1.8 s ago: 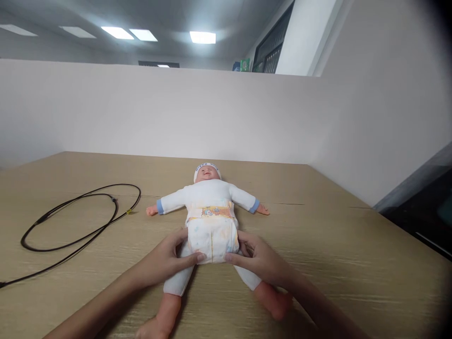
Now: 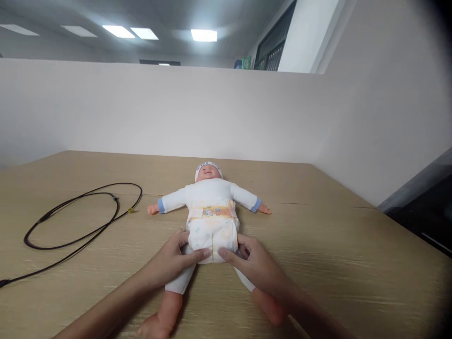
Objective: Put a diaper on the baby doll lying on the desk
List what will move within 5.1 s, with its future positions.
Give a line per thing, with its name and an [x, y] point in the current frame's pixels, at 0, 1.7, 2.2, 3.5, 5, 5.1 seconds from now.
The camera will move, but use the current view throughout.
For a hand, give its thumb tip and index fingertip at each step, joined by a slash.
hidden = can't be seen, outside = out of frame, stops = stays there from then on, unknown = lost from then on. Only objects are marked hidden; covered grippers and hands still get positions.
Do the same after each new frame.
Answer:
left hand: [210, 250]/[207, 247] [210, 241]/[210, 239] [200, 264]/[205, 245] [210, 256]/[206, 238] [193, 249]/[204, 232] [193, 248]/[204, 232]
right hand: [216, 249]/[216, 245] [216, 264]/[219, 255] [219, 265]/[228, 259] [217, 264]/[224, 259] [226, 260]/[219, 240] [229, 251]/[220, 232]

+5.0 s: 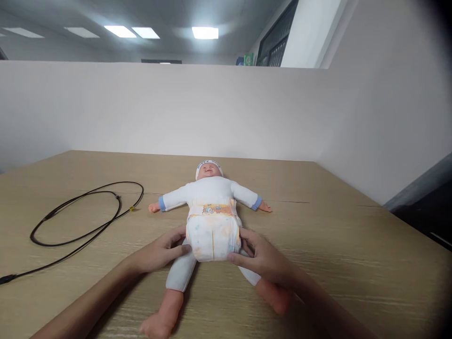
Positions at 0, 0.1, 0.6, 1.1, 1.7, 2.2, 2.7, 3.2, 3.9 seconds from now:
left hand: [194, 247]/[205, 230] [194, 246]/[205, 230] [188, 237]/[200, 229] [183, 226]/[186, 231] [184, 227]/[189, 220] [177, 223]/[187, 215] [179, 229]/[191, 222] [175, 208]/[175, 196] [179, 203]/[175, 194]
right hand: [226, 258]/[220, 238] [230, 249]/[221, 230] [233, 237]/[226, 235] [233, 238]/[232, 239] [243, 229]/[236, 227] [246, 237]/[235, 221] [244, 234]/[235, 226] [258, 209]/[257, 200] [247, 205]/[249, 195]

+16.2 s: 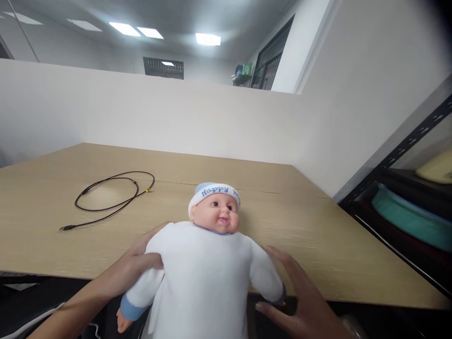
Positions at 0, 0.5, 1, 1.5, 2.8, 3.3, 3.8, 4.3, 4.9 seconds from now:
baby doll in white outfit: [203, 311] [218, 270] [211, 249] [211, 225] [213, 184] [213, 182] stops
left hand: [159, 260]/[180, 228] [174, 245]/[189, 218] [183, 225]/[189, 212] [184, 209]/[191, 200] [196, 175]/[194, 173] [193, 179]/[189, 171] [180, 181]/[177, 175] [180, 180]/[178, 175] [174, 181]/[173, 178]
right hand: [263, 293]/[264, 249] [254, 252]/[245, 245] [243, 233]/[237, 228] [240, 213]/[237, 209] [232, 180]/[232, 178] [233, 183]/[235, 176] [243, 189]/[246, 183] [244, 188]/[245, 183] [250, 189]/[250, 186]

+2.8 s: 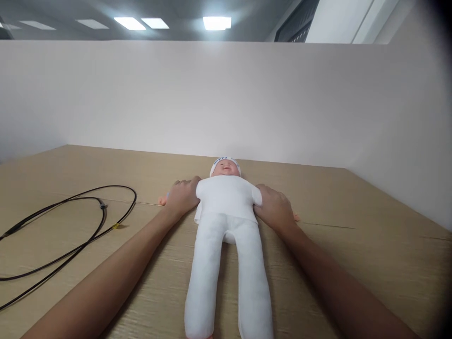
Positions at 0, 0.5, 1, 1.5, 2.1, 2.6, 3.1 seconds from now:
left hand: [199, 191]/[197, 187] [194, 199]/[188, 184] [172, 204]/[169, 193] [173, 201]/[171, 191] [163, 204]/[164, 196] [163, 201]/[163, 197] [163, 202]/[163, 200]
right hand: [259, 200]/[257, 196] [261, 207]/[263, 193] [280, 219]/[283, 207] [280, 214]/[280, 204] [292, 219]/[291, 210] stops

